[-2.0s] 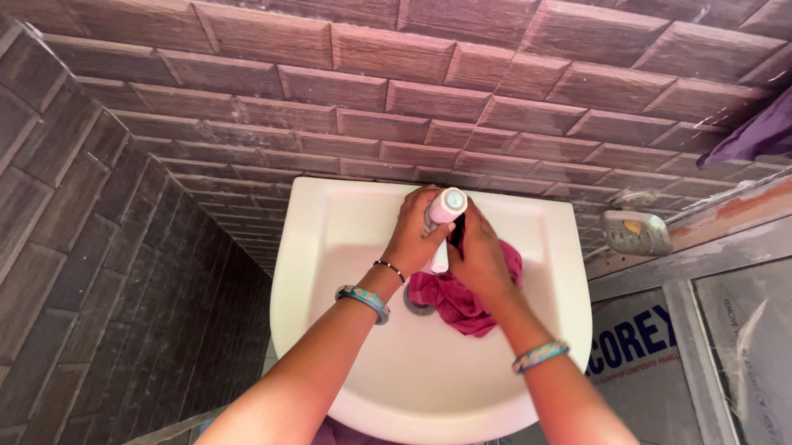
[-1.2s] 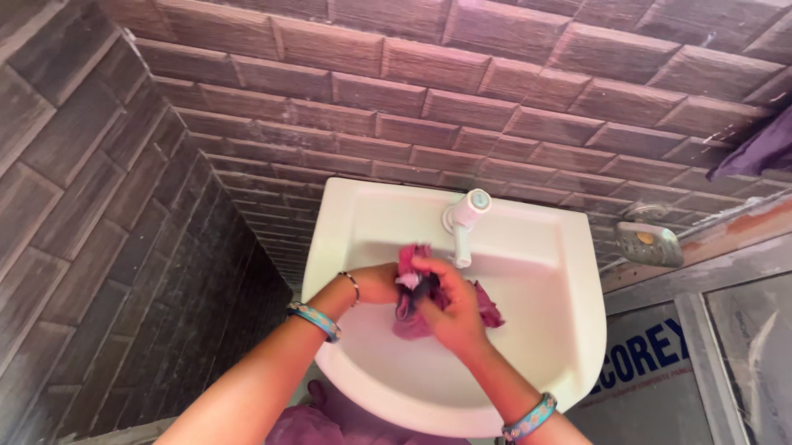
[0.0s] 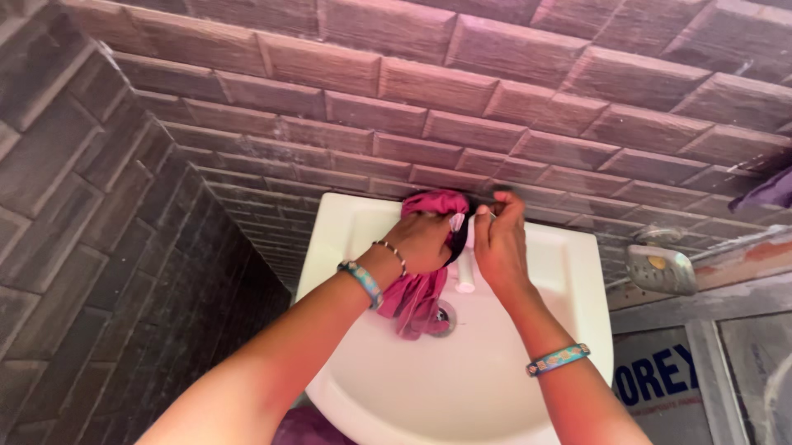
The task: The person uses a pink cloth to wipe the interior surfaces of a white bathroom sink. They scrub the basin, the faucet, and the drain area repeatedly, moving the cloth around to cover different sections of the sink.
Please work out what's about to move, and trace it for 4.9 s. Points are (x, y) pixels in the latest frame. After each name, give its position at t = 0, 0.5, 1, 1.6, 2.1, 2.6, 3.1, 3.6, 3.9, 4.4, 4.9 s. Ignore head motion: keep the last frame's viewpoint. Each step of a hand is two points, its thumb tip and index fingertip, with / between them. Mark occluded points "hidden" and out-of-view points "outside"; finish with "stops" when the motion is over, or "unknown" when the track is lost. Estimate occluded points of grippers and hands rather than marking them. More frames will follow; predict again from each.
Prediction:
pink cloth: (421, 262) (396, 257) (404, 265) (401, 271) (418, 267) (409, 269) (417, 263) (405, 274) stops
left hand: (441, 247)/(444, 229) (408, 243)/(417, 237) (423, 257)/(426, 257) (421, 276)/(427, 270) (449, 241)/(453, 226) (436, 259)/(436, 241) (440, 246)/(440, 227) (434, 284)/(434, 276) (449, 272)/(438, 267) (446, 227)/(436, 225) (446, 236)/(444, 236)
right hand: (482, 210)/(499, 195) (480, 206)/(496, 197) (480, 203)/(495, 195) (484, 204)/(495, 198) (483, 202)/(490, 199) (481, 205)/(490, 201) (480, 201)/(488, 197) (481, 203)/(487, 200) stops

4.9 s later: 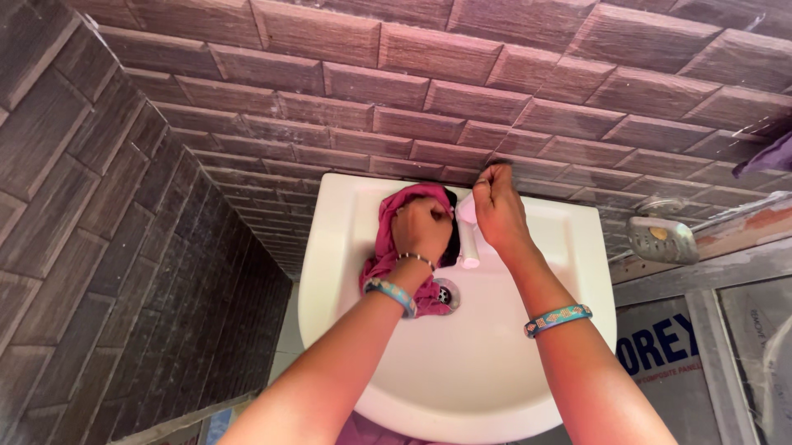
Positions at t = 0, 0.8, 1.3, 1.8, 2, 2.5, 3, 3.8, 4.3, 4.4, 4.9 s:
pink cloth: (405, 247) (405, 252) (433, 265) (475, 276) (455, 282) (452, 294) (471, 266) (471, 254) (469, 286) (466, 288) (473, 283)
left hand: (446, 213)/(444, 213) (457, 243)/(453, 242) (487, 271)/(495, 252) (453, 277)/(464, 280) (461, 237)/(456, 240) (473, 264)/(450, 216) (471, 262)/(446, 212) (466, 261)/(444, 213) (467, 262)/(446, 212) (469, 257)/(448, 209) (462, 257)/(450, 216)
right hand: (482, 180)/(485, 178) (482, 178)/(486, 176) (500, 255)/(504, 249) (511, 230)/(510, 224) (476, 243)/(479, 216) (475, 263)/(465, 236) (482, 204)/(473, 191) (474, 220)/(465, 192) (479, 259)/(483, 232) (484, 265)/(486, 239) (477, 246)/(497, 210)

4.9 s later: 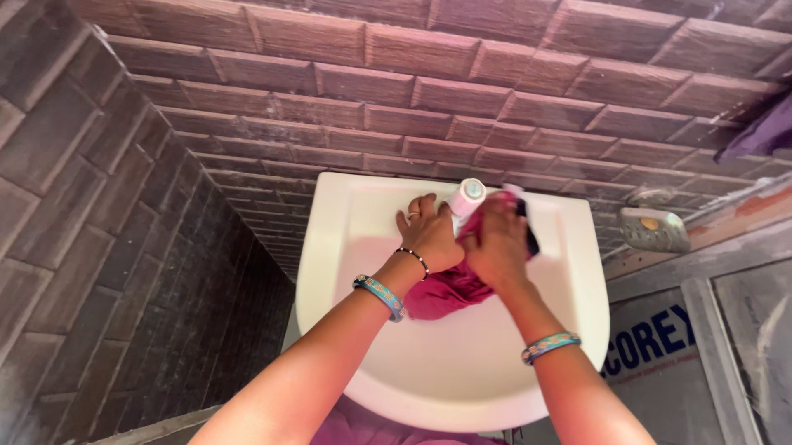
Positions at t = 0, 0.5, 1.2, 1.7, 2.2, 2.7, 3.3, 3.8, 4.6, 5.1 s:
pink cloth: (467, 272) (475, 270) (477, 267) (495, 285) (523, 271) (508, 286) (512, 286) (528, 274) (516, 285) (485, 299)
left hand: (454, 246)/(442, 207) (450, 244)/(435, 202) (461, 246)/(433, 207) (468, 255)/(451, 209) (486, 303)/(494, 295) (490, 295)/(503, 275) (495, 287)/(511, 261) (489, 275)/(510, 258) (517, 295)/(528, 260) (471, 325)/(497, 304)
right hand: (469, 236)/(487, 199) (497, 246)/(527, 212) (476, 257)/(503, 198) (524, 277)/(549, 236) (581, 219)/(602, 213) (522, 245)/(526, 231) (525, 231)/(542, 205) (575, 228)/(578, 221) (546, 232)/(580, 206) (514, 294)/(531, 257)

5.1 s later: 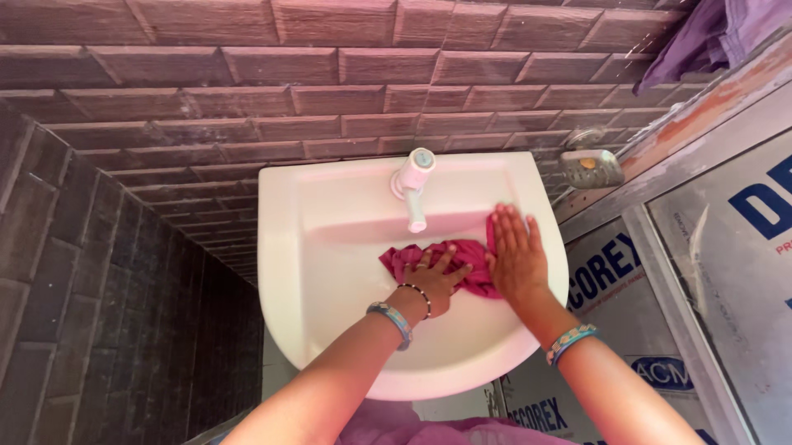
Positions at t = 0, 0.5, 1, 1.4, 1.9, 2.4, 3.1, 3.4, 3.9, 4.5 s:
pink cloth: (460, 265) (406, 328) (365, 348) (424, 343) (340, 336) (364, 345) (473, 340) (401, 352) (331, 294) (397, 309)
left hand: (452, 292)/(473, 266) (377, 322)/(389, 311) (365, 352)/(370, 327) (446, 348)/(452, 320) (318, 356)/(346, 316) (358, 376)/(361, 339) (486, 361)/(474, 327) (380, 369)/(389, 325) (310, 342)/(317, 285) (427, 355)/(409, 317)
right hand: (487, 254)/(496, 214) (428, 322)/(441, 297) (399, 354)/(403, 340) (462, 338)/(468, 309) (321, 394)/(357, 333) (378, 401)/(388, 351) (514, 373)/(512, 332) (416, 402)/(424, 356) (312, 353)/(331, 324) (442, 375)/(447, 342)

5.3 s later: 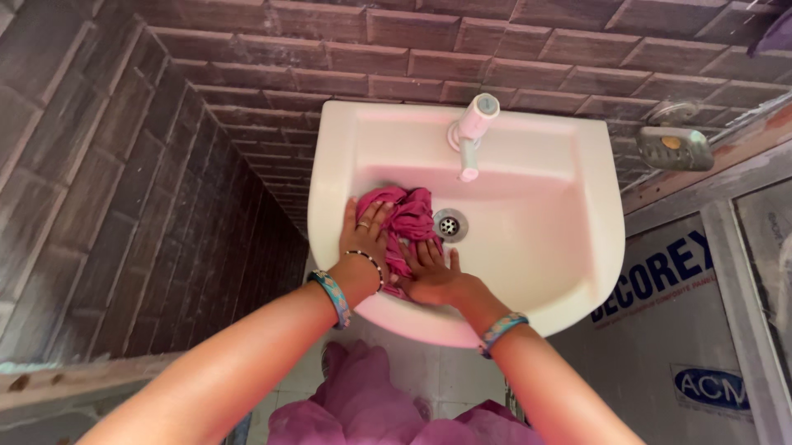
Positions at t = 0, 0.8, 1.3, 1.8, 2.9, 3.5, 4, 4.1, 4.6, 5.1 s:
pink cloth: (401, 229) (464, 250) (440, 288) (463, 235) (420, 290) (357, 247) (368, 180) (370, 182) (370, 214) (393, 273)
left hand: (387, 279)/(384, 227) (441, 270)/(448, 247) (438, 291)/(426, 295) (439, 255)/(439, 209) (383, 304)/(405, 269) (338, 255)/(337, 199) (347, 159)/(367, 114) (350, 157)/(369, 115) (357, 214)/(367, 166) (351, 286)/(368, 254)
right hand: (393, 281)/(403, 243) (477, 295)/(492, 259) (477, 291)/(478, 313) (516, 259)/(521, 209) (435, 287)/(437, 290) (373, 263)/(367, 250) (380, 188)/(370, 177) (385, 191)/(376, 183) (377, 266)/(374, 239) (428, 252)/(424, 241)

